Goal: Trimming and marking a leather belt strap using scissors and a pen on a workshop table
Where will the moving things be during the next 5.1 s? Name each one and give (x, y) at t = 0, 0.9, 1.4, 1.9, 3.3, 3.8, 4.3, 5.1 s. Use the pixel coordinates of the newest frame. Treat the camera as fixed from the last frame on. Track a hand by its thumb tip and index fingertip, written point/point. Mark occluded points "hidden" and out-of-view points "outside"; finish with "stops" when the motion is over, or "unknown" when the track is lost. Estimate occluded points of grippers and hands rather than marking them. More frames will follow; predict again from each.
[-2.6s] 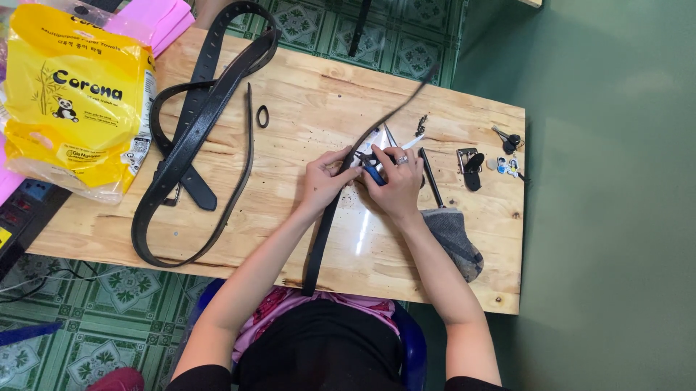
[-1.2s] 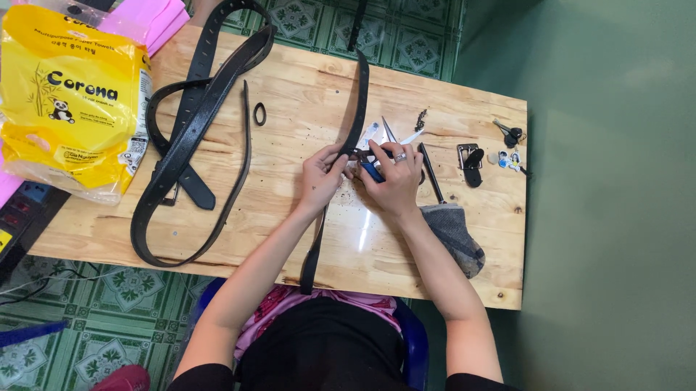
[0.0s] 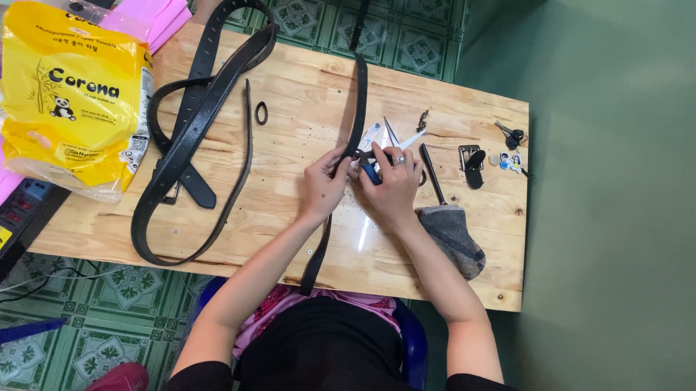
black leather belt strap: (340, 166) (333, 169) (334, 171) (341, 170) (335, 165) (318, 161) (314, 163) (312, 162)
blue-handled cutting pliers: (371, 165) (369, 166) (368, 167) (369, 168) (372, 164) (411, 146) (395, 152) (436, 140)
left hand: (348, 158)/(349, 145) (347, 157)/(350, 147) (346, 160)/(351, 150) (346, 162)/(354, 150) (349, 156)/(348, 145) (326, 140)/(326, 137) (317, 136)/(325, 141) (322, 138)/(323, 149)
right hand: (361, 165)/(372, 146) (360, 164)/(370, 148) (362, 166)/(370, 147) (362, 169)/(371, 152) (363, 162)/(375, 142) (399, 147)/(420, 129) (384, 157)/(400, 134) (424, 140)/(442, 126)

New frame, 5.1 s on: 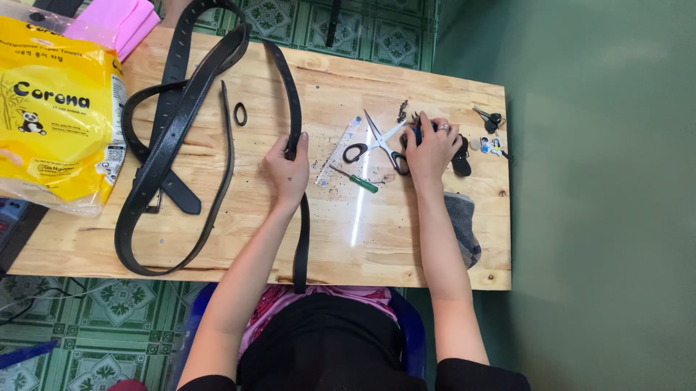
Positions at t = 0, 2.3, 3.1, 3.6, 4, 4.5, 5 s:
right hand: (405, 130)/(421, 115) (327, 321)/(326, 301) (328, 183)/(338, 175) (313, 366)/(346, 370) (317, 247)/(331, 258) (382, 154)/(383, 145) (380, 145)/(374, 131)

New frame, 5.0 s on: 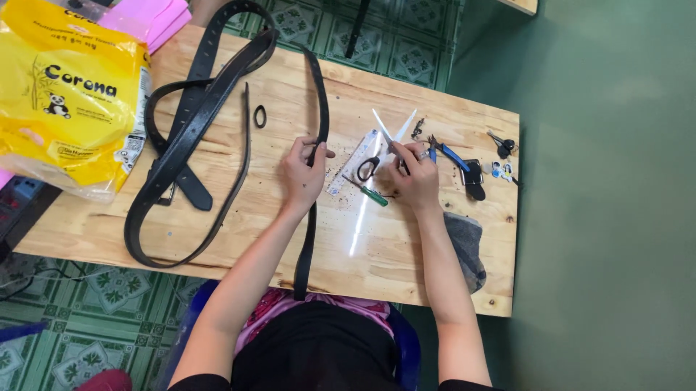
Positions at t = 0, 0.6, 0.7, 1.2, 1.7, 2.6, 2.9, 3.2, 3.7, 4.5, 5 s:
black-handled scissors: (390, 149) (366, 167) (367, 167) (364, 173) (355, 173) (346, 168) (349, 174) (356, 170) (356, 165) (365, 165) (361, 166)
right hand: (395, 158)/(390, 144) (374, 166)/(371, 164) (373, 167)/(369, 164) (369, 175)/(365, 167) (365, 176)/(362, 169) (366, 172)/(366, 170) (367, 171)/(365, 172) (366, 174)/(364, 172) (373, 179)/(365, 172) (379, 170)/(371, 171) (379, 165)/(369, 171)

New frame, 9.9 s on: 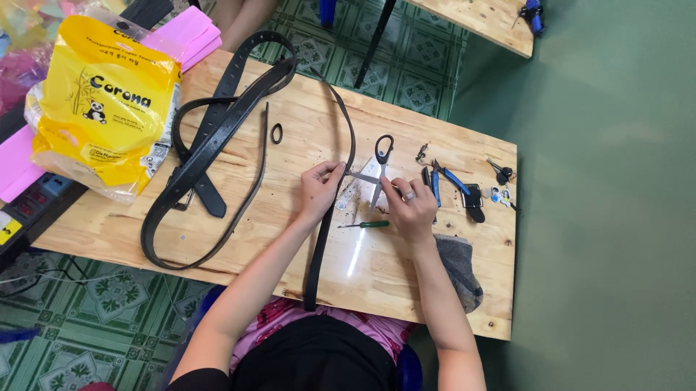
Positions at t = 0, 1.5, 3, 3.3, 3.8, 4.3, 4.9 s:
black-handled scissors: (380, 179) (382, 190) (374, 187) (376, 183) (380, 193) stops
right hand: (386, 185)/(382, 181) (389, 188)/(384, 192) (381, 200)/(376, 184) (384, 190)/(380, 183) (383, 190)/(390, 197) (382, 188)/(393, 190) (380, 189)/(381, 188)

